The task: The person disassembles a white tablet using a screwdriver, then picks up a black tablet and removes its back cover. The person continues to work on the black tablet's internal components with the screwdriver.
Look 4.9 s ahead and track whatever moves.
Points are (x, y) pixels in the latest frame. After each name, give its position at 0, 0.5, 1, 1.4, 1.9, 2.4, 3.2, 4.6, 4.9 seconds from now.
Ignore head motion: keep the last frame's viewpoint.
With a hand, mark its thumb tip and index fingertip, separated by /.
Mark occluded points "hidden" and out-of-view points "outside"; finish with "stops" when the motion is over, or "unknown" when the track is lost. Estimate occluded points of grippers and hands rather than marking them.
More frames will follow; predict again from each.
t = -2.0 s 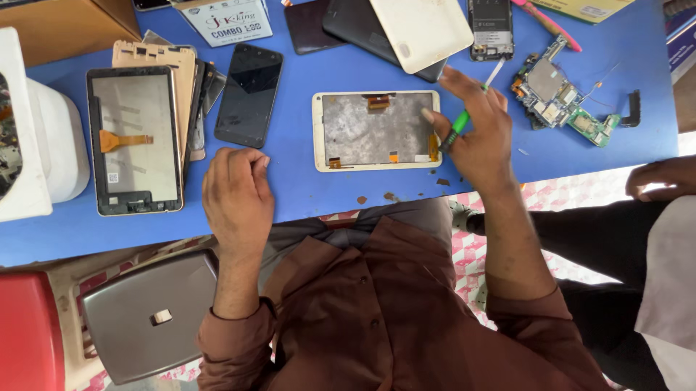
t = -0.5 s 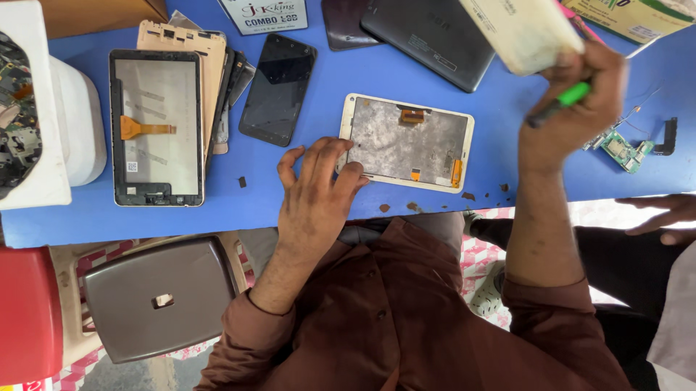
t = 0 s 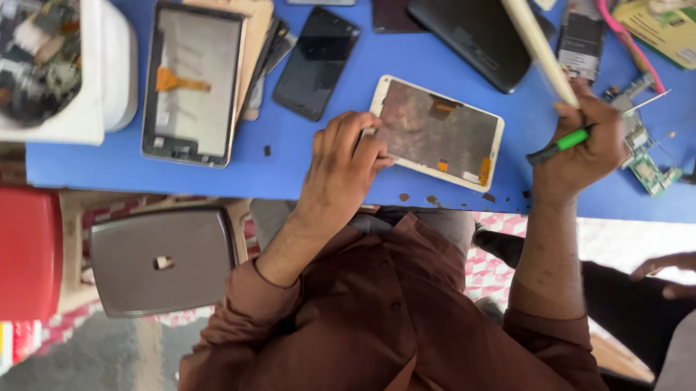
white-framed tablet display assembly: (437, 133) (398, 110) (305, 133) (337, 95) (187, 112) (168, 92) (172, 89) (177, 96) (177, 96)
white tablet back cover: (538, 49) (478, 26) (454, 31) (454, 31) (454, 31) (454, 31) (454, 31) (552, 34) (608, 42)
green-handled screwdriver: (573, 139) (520, 131) (465, 168) (434, 146) (417, 168) (512, 147) (503, 143) (554, 157) (616, 160)
left hand: (392, 164)/(378, 151) (363, 121)/(344, 127) (252, 126)/(227, 128) (315, 170)/(290, 123) (165, 166)/(162, 129) (134, 147)/(121, 116) (169, 159)/(122, 143) (276, 186)/(261, 177) (292, 159)/(267, 143)
right hand: (566, 92)/(578, 97) (489, 115)/(505, 99) (430, 149)/(442, 125) (396, 142)/(393, 133) (378, 147)/(380, 137) (484, 101)/(494, 109) (480, 100)/(488, 113) (556, 105)/(580, 101) (609, 109)/(625, 108)

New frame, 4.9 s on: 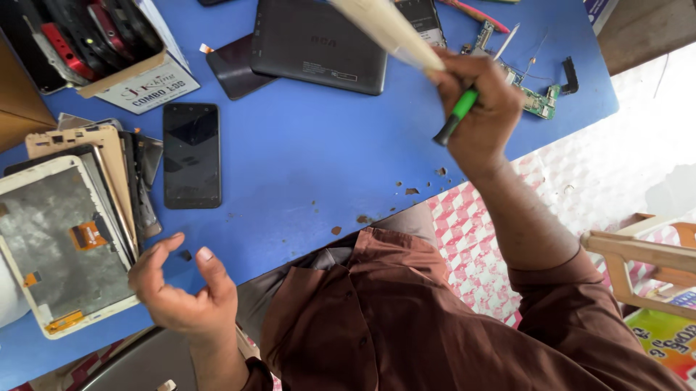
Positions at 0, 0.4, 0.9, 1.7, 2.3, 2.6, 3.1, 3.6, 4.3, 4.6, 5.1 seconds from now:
white tablet back cover: (383, 26) (406, 19) (435, 11) (413, 16) (400, 20) stops
green-handled screwdriver: (464, 104) outside (479, 32) (372, 42) (347, 82) (350, 91) (361, 87) (444, 69) (420, 195) (425, 192) (427, 212)
black RCA tablet: (319, 43) (319, 43) (319, 43) (319, 43) (319, 43) (300, 48) (315, 36) (376, 62) (317, 119) (315, 136) (324, 138)
left hand: (200, 248)/(163, 250) (194, 241)/(179, 229) (196, 234)/(180, 218) (194, 238)/(185, 219) (193, 239)/(180, 221) (193, 237)/(181, 219) (194, 236)/(178, 220) (201, 235)/(181, 226) (391, 171)/(266, 106) (354, 158)/(269, 106) (378, 185)/(264, 107)
right hand: (434, 66)/(444, 60) outside/(559, 7) (463, 9)/(465, 8) (361, 32)/(366, 8) (323, 93)/(327, 40) (332, 86)/(327, 51) (351, 45)/(334, 34) (419, 34)/(411, 26) (377, 165)/(386, 159) (380, 185)/(379, 165) (386, 196)/(388, 173)

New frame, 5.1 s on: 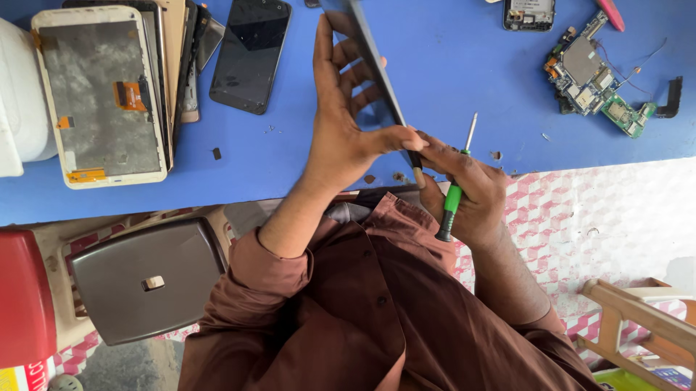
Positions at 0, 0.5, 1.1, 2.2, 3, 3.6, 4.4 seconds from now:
green-handled screwdriver: (454, 198) (455, 176) (456, 171) (570, 188) (586, 169) (581, 177) (561, 201)
black RCA tablet: (375, 81) (392, 64) (388, 66) (424, 110) (436, 111) (436, 118) (436, 134)
left hand: (413, 149)/(325, 26) (440, 135)/(322, 29) (438, 137)/(319, 34) (445, 171)/(343, 42) (435, 169)/(361, 50) (437, 173)/(369, 60) (435, 175)/(376, 81)
right hand: (416, 167)/(428, 142) (420, 156)/(433, 128) (427, 149)/(436, 118) (523, 171)/(525, 128) (509, 146)/(522, 128) (505, 145)/(524, 122) (491, 169)/(507, 138)

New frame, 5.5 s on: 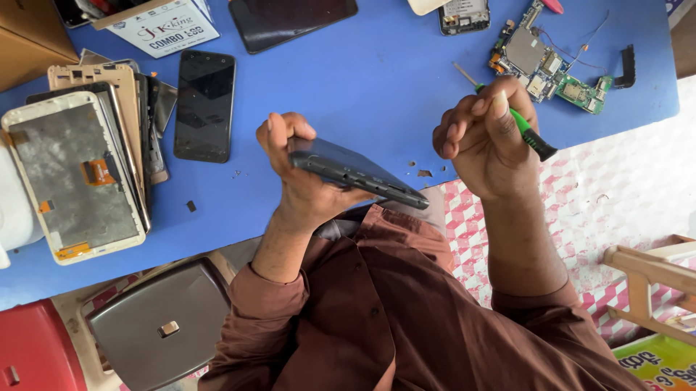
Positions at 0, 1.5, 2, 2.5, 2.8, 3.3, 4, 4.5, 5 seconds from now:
green-handled screwdriver: (518, 122) (417, 116) (411, 107) (393, 96) stops
black RCA tablet: (355, 174) (336, 156) (327, 160) (325, 159) (308, 179) (316, 147) (333, 160) (343, 151) (344, 155)
left hand: (395, 195)/(286, 118) (389, 193)/(244, 108) (392, 190)/(258, 104) (390, 191)/(250, 106) (300, 167)/(258, 98) (332, 203)/(209, 117) (296, 202)/(288, 176) (284, 208)/(272, 188) (304, 239)/(298, 198)
right hand: (506, 103)/(486, 118) (402, 97)/(408, 69) (427, 98)/(395, 66) (436, 108)/(416, 84) (382, 212)/(377, 125) (382, 154)/(379, 130) (391, 145)/(395, 122) (372, 120)/(388, 87) (355, 183)/(426, 81)

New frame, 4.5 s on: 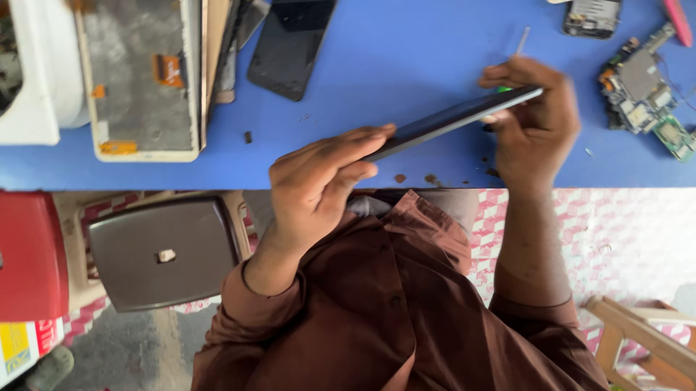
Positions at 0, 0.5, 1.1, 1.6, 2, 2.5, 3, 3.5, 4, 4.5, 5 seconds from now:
black RCA tablet: (451, 122) (454, 126) (456, 117) (443, 99) (439, 97) (433, 101) (442, 93) (447, 82) (460, 79) (457, 80) (452, 79)
left hand: (377, 161)/(377, 135) (382, 200)/(393, 155) (391, 200)/(405, 152) (371, 188)/(391, 145) (370, 183)/(387, 139) (370, 182)/(380, 136) (369, 178)/(389, 133) (371, 170)/(386, 131) (364, 177)/(396, 136) (367, 171)/(398, 138) (370, 167)/(395, 137)
right hand: (481, 100)/(511, 70) (442, 160)/(568, 75) (389, 165)/(535, 93) (392, 171)/(511, 63) (387, 164)/(502, 55) (391, 158)/(519, 45) (391, 155)/(518, 44) (398, 143)/(519, 40) (402, 146)/(524, 46) (401, 145)/(521, 50) (401, 139)/(518, 46)

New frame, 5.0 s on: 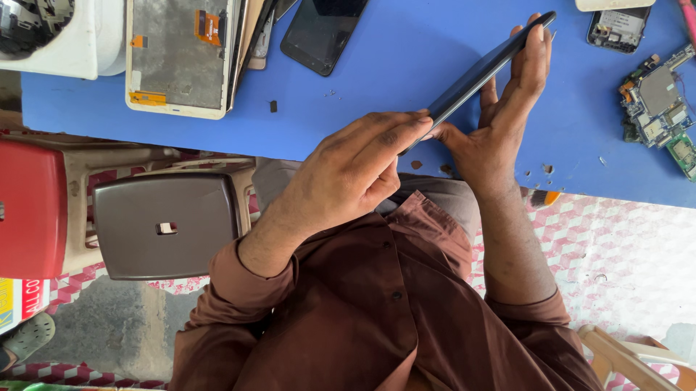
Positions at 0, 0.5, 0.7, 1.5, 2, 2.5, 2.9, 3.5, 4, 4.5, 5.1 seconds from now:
black RCA tablet: (476, 78) (481, 77) (478, 80) (479, 84) (495, 91) (493, 89) (494, 90) (489, 95) (496, 93) (495, 91) (487, 93)
left hand: (393, 151)/(426, 118) (393, 152)/(427, 116) (394, 150)/(424, 113) (396, 163)/(426, 120) (405, 161)/(437, 132) (408, 168)/(447, 133) (410, 166)/(445, 132) (411, 164)/(444, 133) (415, 170)/(442, 129) (417, 162)/(446, 124) (432, 148)/(448, 123)
right hand: (420, 134)/(534, 59) (420, 131)/(537, 56) (416, 130)/(537, 54) (439, 162)/(560, 62) (484, 118)/(565, 37) (482, 113)/(569, 35) (484, 117)/(567, 37) (482, 97)/(560, 40) (454, 133)/(570, 70) (472, 120)/(559, 48) (485, 128)/(558, 53)

